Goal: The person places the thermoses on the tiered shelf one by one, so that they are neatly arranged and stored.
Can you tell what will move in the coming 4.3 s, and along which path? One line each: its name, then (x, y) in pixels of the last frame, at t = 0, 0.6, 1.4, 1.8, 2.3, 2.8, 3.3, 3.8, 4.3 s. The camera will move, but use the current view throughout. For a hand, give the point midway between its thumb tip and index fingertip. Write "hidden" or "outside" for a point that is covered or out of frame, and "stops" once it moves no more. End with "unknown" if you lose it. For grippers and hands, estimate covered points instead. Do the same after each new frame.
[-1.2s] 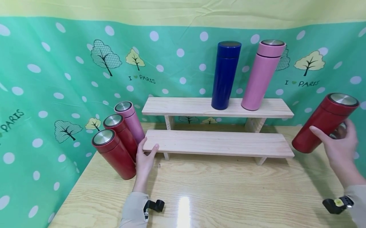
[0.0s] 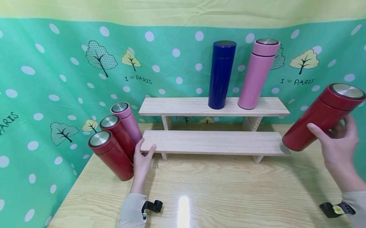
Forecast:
red thermos with steel lid: (323, 117) (306, 117) (284, 114) (272, 114) (252, 115) (239, 115) (227, 115) (214, 109) (202, 104)
right hand: (324, 117) (309, 116) (285, 114) (272, 114) (253, 115) (239, 115) (228, 113) (213, 108) (201, 101)

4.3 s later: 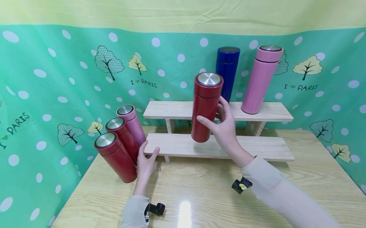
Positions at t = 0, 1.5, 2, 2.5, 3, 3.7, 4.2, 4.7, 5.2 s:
red thermos with steel lid: (206, 107) (186, 85) (185, 81) (183, 80) stops
right hand: (205, 105) (186, 77) (185, 72) (182, 73) (182, 74) (182, 75) (187, 77) (193, 79) (200, 85)

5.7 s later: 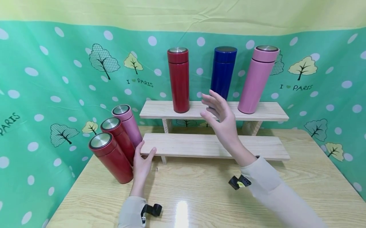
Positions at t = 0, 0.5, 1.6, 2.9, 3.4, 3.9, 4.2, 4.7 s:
right hand: (204, 101) (216, 118) (254, 134) (286, 138) (292, 142) (283, 145) (280, 146) (279, 146)

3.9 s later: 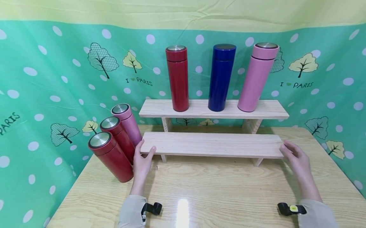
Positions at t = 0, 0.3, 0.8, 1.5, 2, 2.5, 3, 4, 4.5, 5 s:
left hand: (145, 144) (145, 144) (146, 144) (143, 151) (135, 166) (112, 174) (104, 169) (112, 161) stops

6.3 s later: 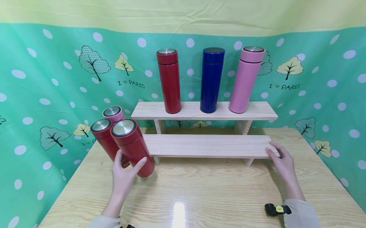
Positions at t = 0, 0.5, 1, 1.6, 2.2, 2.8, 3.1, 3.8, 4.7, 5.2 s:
red thermos with steel lid: (133, 148) (148, 141) (161, 135) (173, 131) (192, 127) (211, 124) (219, 122) (242, 125) (251, 123) (251, 124)
left hand: (134, 153) (149, 146) (161, 140) (173, 136) (190, 132) (208, 128) (216, 128) (237, 131) (248, 127) (249, 128)

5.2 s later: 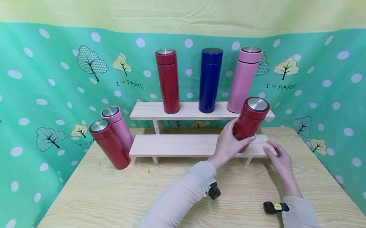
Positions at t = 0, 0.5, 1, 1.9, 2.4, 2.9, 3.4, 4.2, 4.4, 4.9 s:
left hand: (247, 127) (246, 126) (242, 128) (221, 139) (206, 137) (190, 140) (174, 143) (144, 149) (137, 151) (118, 153)

